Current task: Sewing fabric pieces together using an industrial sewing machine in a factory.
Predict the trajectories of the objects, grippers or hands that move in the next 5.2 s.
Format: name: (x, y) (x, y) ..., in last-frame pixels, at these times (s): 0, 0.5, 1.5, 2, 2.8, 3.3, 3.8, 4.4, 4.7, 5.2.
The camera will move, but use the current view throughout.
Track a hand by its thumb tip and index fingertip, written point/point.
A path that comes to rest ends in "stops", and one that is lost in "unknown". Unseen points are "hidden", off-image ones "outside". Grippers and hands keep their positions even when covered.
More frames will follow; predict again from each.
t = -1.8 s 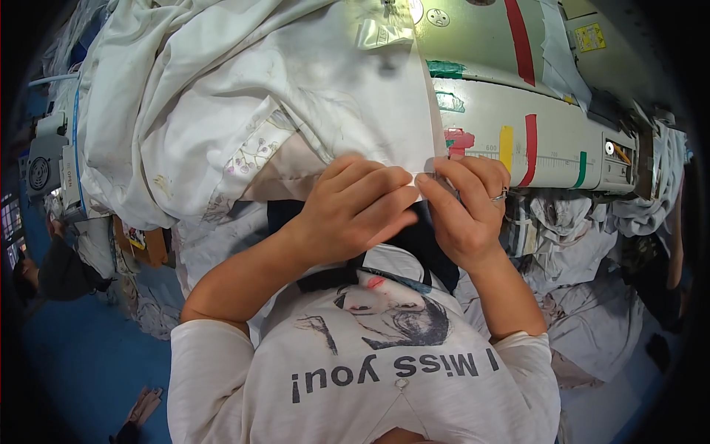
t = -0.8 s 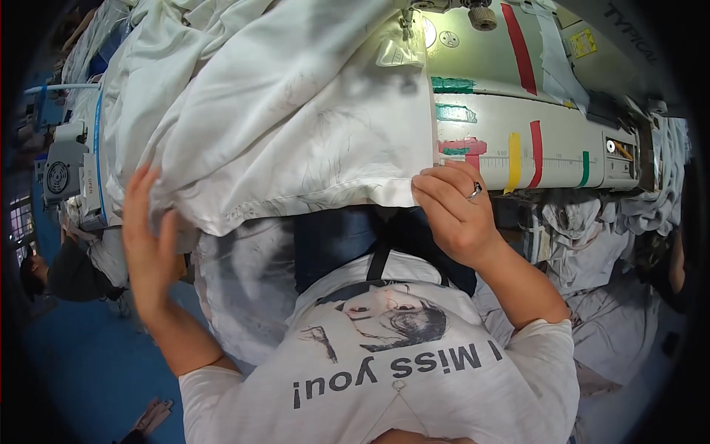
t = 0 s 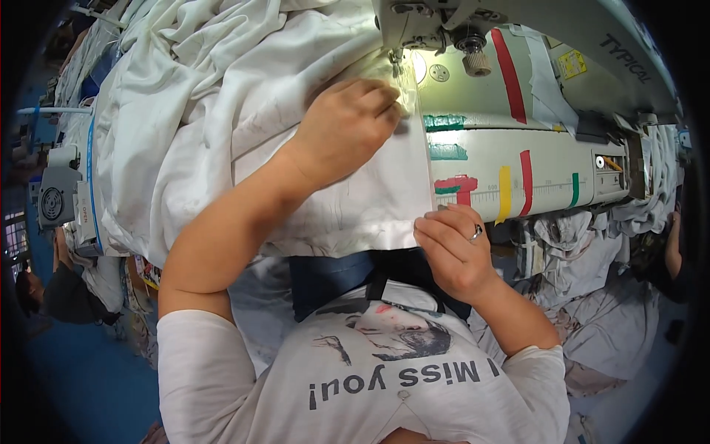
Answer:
large white satin fabric: (255, 128) (270, 107) (277, 82) (272, 69) (267, 60) (262, 104) (243, 117) (252, 115) (258, 106) (256, 77)
left hand: (386, 123)/(395, 105) (391, 128)/(399, 115) (393, 161)/(416, 108) (388, 139)/(409, 89) (375, 118)/(385, 80) (343, 71)/(350, 36) outside (316, 174)/(326, 123) (384, 209)/(413, 162) (380, 201)/(405, 145)
right hand: (428, 244)/(420, 235) (430, 248)/(422, 238) (437, 244)/(429, 235) (432, 224)/(425, 212) (431, 188)/(425, 174) (436, 178)/(430, 167) (433, 181)/(426, 170) (433, 175)/(426, 164) (435, 184)/(429, 169) (435, 170)/(425, 151)

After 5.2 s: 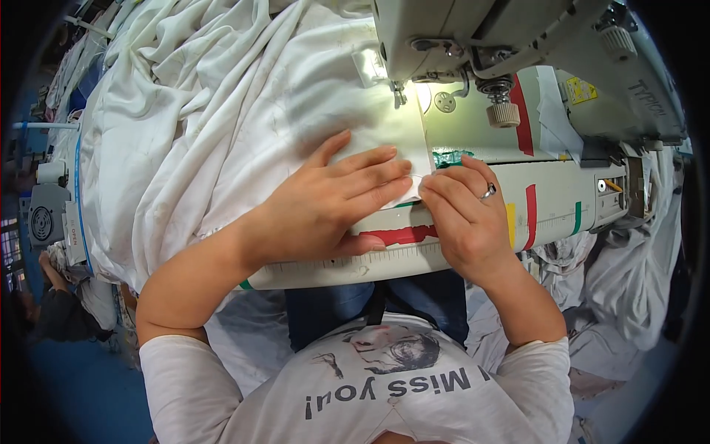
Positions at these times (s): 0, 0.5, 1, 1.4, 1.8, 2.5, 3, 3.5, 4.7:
large white satin fabric: (233, 133) (229, 105) (268, 97) (263, 102) (258, 114) (258, 114) (258, 114) (258, 114) (224, 111)
short white ribbon strip: hidden hidden hidden hidden (518, 164) (307, 276) (288, 226) (368, 265) (343, 100)
coiled bundle of white ribbons: hidden hidden hidden (539, 65) (511, 55) (511, 55) (511, 60) (545, 95) (545, 95)
left hand: (378, 244)/(405, 184) (378, 217)/(405, 155) (373, 209)/(404, 156) (371, 207)/(402, 153) (498, 200)/(527, 179) (338, 212)/(347, 205) (283, 230)/(297, 237) (357, 269)/(377, 265) (385, 157)/(387, 148)
right hand: (437, 210)/(427, 191) (432, 187)/(421, 163) (542, 71)/(541, 71) (534, 95)/(533, 91) (513, 227)/(516, 218) (570, 126)/(567, 113) (489, 78)/(488, 70) (405, 272)/(397, 217) (456, 135)/(456, 133)

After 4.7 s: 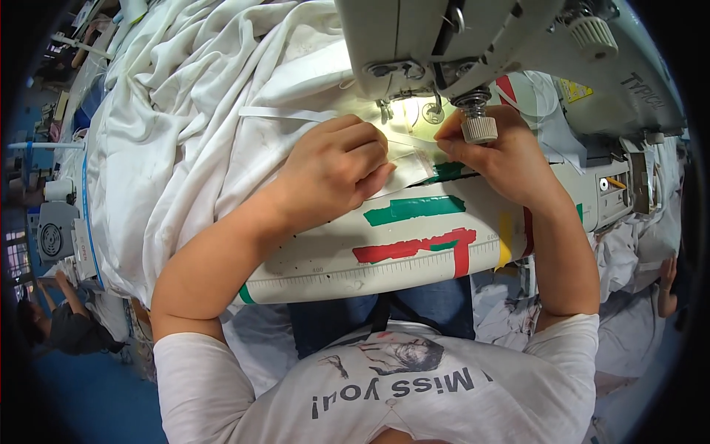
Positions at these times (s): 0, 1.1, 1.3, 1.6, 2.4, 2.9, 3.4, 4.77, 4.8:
large white satin fabric: (216, 139) (222, 120) (223, 114) (223, 116) (213, 113) (214, 104) (208, 111) (205, 117) (204, 118)
short white ribbon strip: (333, 118) (365, 140) (364, 141) (363, 140) (325, 133) (296, 117) (291, 115) hidden hidden
left hand: (377, 172)/(379, 162) (378, 172)/(396, 148) (374, 170)/(395, 148) (373, 170)/(393, 146) (376, 179)/(397, 141) (375, 159)/(395, 131) (376, 158)/(396, 129) (371, 174)/(394, 134) (372, 174)/(394, 138)
right hand: (448, 145)/(448, 142) (450, 174)/(457, 137) (448, 173)/(460, 136) (456, 167)/(470, 136) (430, 172)/(449, 127) (437, 168)/(458, 126) (444, 161)/(453, 124) (460, 151)/(458, 133) (454, 155)/(451, 136)

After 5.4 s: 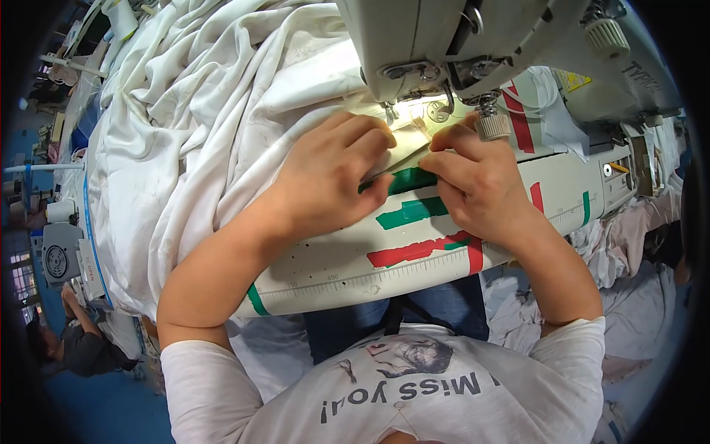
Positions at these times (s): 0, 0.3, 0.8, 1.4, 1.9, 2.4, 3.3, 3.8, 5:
large white satin fabric: (216, 133) (218, 133) (220, 137) (220, 128) (214, 132) (185, 179) (170, 218) (152, 218) (215, 242)
left hand: (377, 167)/(385, 148) (362, 165)/(372, 145) (375, 177)/(397, 153) (366, 175)/(392, 140) (361, 172)/(388, 135) (201, 265)/(201, 233) (217, 278)/(215, 274) (178, 276)/(175, 271) (330, 239)/(342, 215)
right hand: (449, 173)/(428, 164) (442, 178)/(417, 166) (439, 162)/(417, 146) (431, 168)/(415, 141) (431, 169)/(416, 140) (446, 227)/(432, 206) (350, 298)/(330, 296) (367, 305)/(349, 303) (394, 359)/(376, 358)

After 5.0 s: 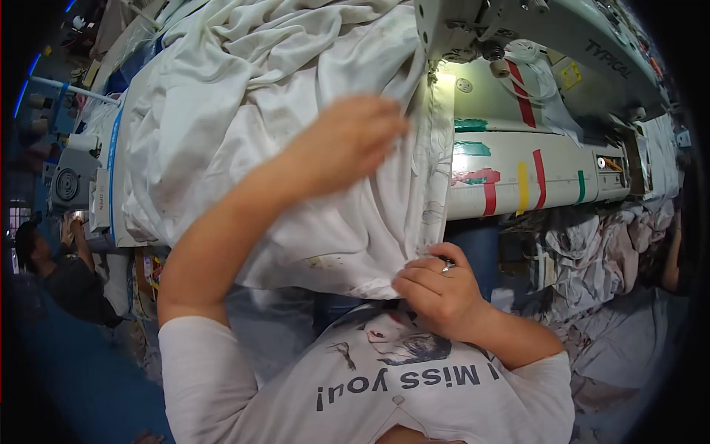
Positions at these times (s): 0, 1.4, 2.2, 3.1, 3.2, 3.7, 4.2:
large white satin fabric: (277, 144) (315, 136) (309, 120) (311, 112) (312, 105) (316, 115) (295, 119)
left hand: (378, 161)/(390, 145) (419, 158)/(438, 117) (422, 149)/(440, 111) (414, 155)/(440, 113) (416, 144)/(442, 104) (423, 219)/(433, 185) (382, 174)/(361, 144)
right hand: (413, 296)/(399, 287) (460, 279)/(451, 267) (459, 237)/(450, 218) (461, 198)/(448, 182) (462, 190)/(449, 173) (458, 178)/(452, 167) (454, 185)/(456, 170)

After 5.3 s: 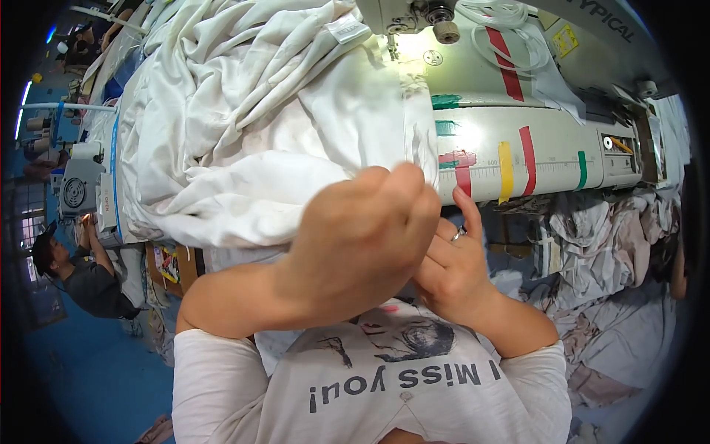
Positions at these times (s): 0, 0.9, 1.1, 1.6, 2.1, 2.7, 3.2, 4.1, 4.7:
large white satin fabric: (272, 122) (283, 138) (282, 140) (271, 128) (285, 115) (283, 94) (264, 88) (273, 95) (278, 88)
left hand: (390, 226)/(423, 190) (403, 263)/(423, 237) (410, 256)/(420, 239) (379, 64)/(388, 44) (365, 44)/(371, 40) (383, 9)/outside outside (379, 43)/(398, 20) (380, 47)/(389, 38)
right hand: (407, 259)/(405, 249) (421, 277)/(416, 265) (434, 253)/(427, 232) (434, 222)/(420, 211) (428, 227)/(420, 217) (435, 165)/(416, 152) (443, 170)/(423, 155) (438, 163)/(417, 148) (443, 160)/(424, 144)

